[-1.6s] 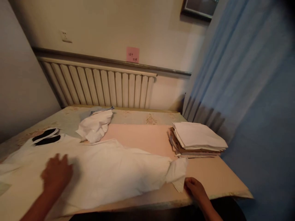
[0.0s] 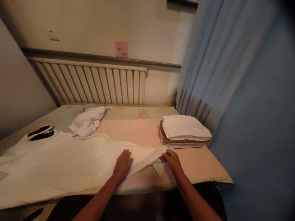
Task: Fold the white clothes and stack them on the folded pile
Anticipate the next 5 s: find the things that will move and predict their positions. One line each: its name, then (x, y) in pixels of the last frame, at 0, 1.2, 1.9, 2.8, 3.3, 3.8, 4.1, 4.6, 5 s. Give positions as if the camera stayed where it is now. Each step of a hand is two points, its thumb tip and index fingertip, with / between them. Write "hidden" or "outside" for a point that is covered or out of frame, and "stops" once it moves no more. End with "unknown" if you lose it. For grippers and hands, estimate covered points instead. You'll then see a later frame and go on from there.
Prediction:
long white garment: (81, 163) (88, 161) (84, 164) (86, 163) (87, 163) (91, 162) (91, 162) (92, 162) (85, 166)
left hand: (130, 160)/(130, 153) (153, 157)/(152, 157) (150, 156)/(149, 158) (148, 153)/(148, 152) (150, 154)/(151, 154) (154, 174)/(158, 160) (156, 174)/(158, 159) (159, 175)/(159, 162) (158, 177)/(157, 164)
right hand: (162, 153)/(165, 157) (163, 165)/(166, 168) (159, 163)/(154, 158) (164, 158)/(165, 158) (160, 161)/(164, 166) (175, 165)/(174, 160) (174, 161)/(170, 157) (178, 159)/(175, 157) (160, 163)/(156, 156)

